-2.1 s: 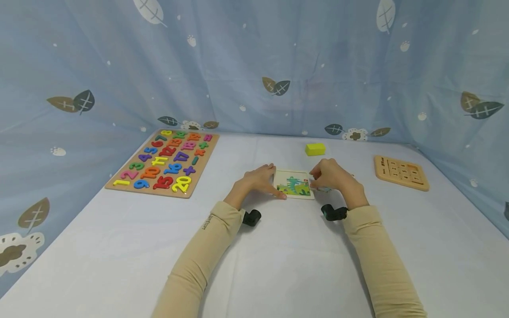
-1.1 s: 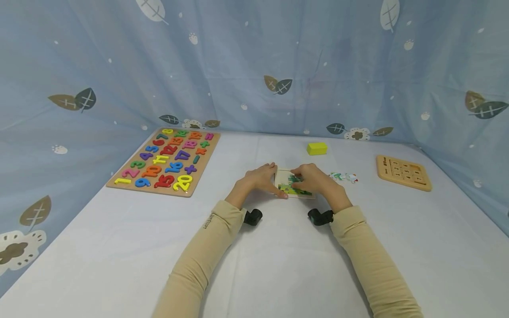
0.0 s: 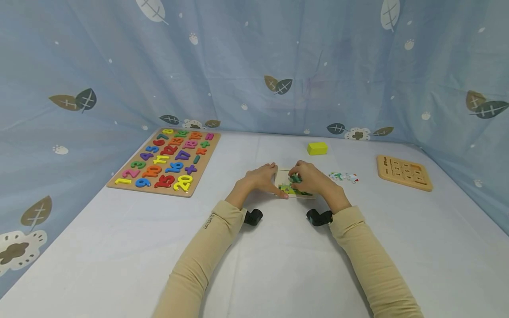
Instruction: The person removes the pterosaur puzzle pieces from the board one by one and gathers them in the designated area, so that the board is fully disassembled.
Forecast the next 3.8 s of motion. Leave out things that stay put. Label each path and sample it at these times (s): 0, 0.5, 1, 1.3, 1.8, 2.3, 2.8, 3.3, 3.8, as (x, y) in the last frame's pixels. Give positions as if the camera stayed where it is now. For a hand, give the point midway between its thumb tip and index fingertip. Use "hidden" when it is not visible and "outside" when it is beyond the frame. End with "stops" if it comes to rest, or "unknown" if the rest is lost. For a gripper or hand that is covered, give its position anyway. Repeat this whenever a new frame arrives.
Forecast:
teal pterosaur body puzzle piece: (295, 178) (295, 178) (296, 175) (300, 173) (313, 172) (326, 174) (337, 177) (340, 182) (339, 184)
right hand: (289, 182) (289, 181) (289, 179) (293, 176) (307, 175) (321, 178) (333, 182) (337, 187) (337, 189)

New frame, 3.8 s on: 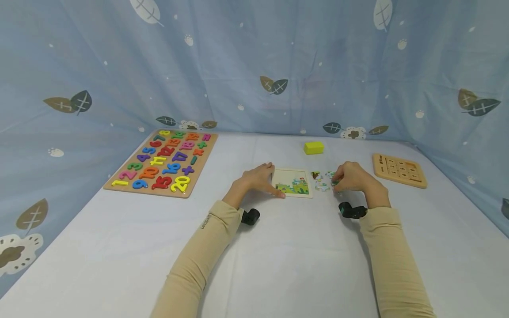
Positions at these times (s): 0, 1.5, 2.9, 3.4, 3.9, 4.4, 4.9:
pale blue and green puzzle piece: (301, 182) (301, 182) (302, 178) (313, 174) (329, 172) (341, 177) (352, 181)
right hand: (333, 188) (312, 176) (296, 180) (307, 175) (323, 174) (338, 179) (349, 184)

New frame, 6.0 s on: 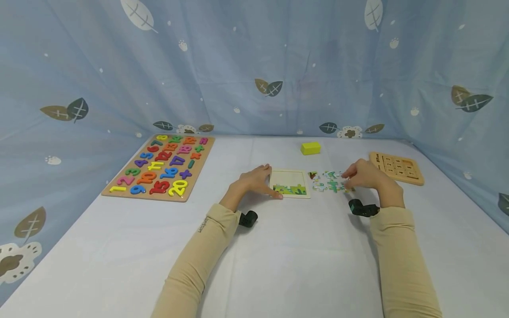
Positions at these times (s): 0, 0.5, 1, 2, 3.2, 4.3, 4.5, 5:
yellow-green and brown corner puzzle piece: (279, 189) (279, 189) (279, 189) (279, 189) (282, 184) (292, 173) (294, 173) (311, 180)
right hand: (344, 183) (334, 181) (316, 177) (284, 183) (274, 189) (286, 176) (288, 177) (307, 183)

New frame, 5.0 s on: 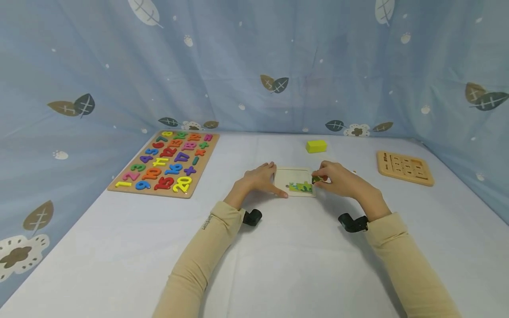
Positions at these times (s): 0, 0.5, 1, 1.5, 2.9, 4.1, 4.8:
yellow-green and brown corner puzzle piece: (317, 179) (326, 189) (325, 196) stops
green grass corner puzzle piece: (307, 188) (307, 188) (307, 188) (307, 188) (302, 184) (297, 185) (293, 181)
right hand: (312, 182) (321, 192) (321, 199) (321, 200) (293, 186) (289, 190) (288, 184)

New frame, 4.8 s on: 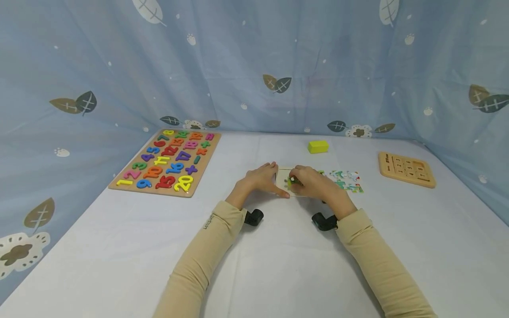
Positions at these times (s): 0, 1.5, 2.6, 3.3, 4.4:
green grass corner puzzle piece: (295, 181) (296, 179) (318, 181) (341, 189) (344, 200)
green grass edge puzzle piece: (289, 184) (289, 182) (305, 185) stops
right hand: (290, 184) (290, 184) (313, 186) (336, 195) (344, 207)

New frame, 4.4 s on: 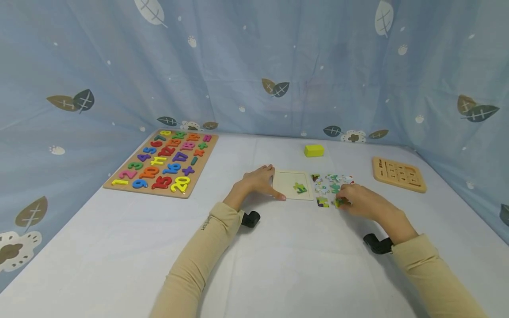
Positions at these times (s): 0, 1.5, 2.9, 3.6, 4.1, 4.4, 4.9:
green grass edge puzzle piece: (300, 188) (300, 188) (300, 188) (299, 187) (299, 186) (298, 184) (313, 182)
right hand: (339, 210) (324, 199) (297, 190) (295, 189) (294, 190) (294, 187) (309, 186)

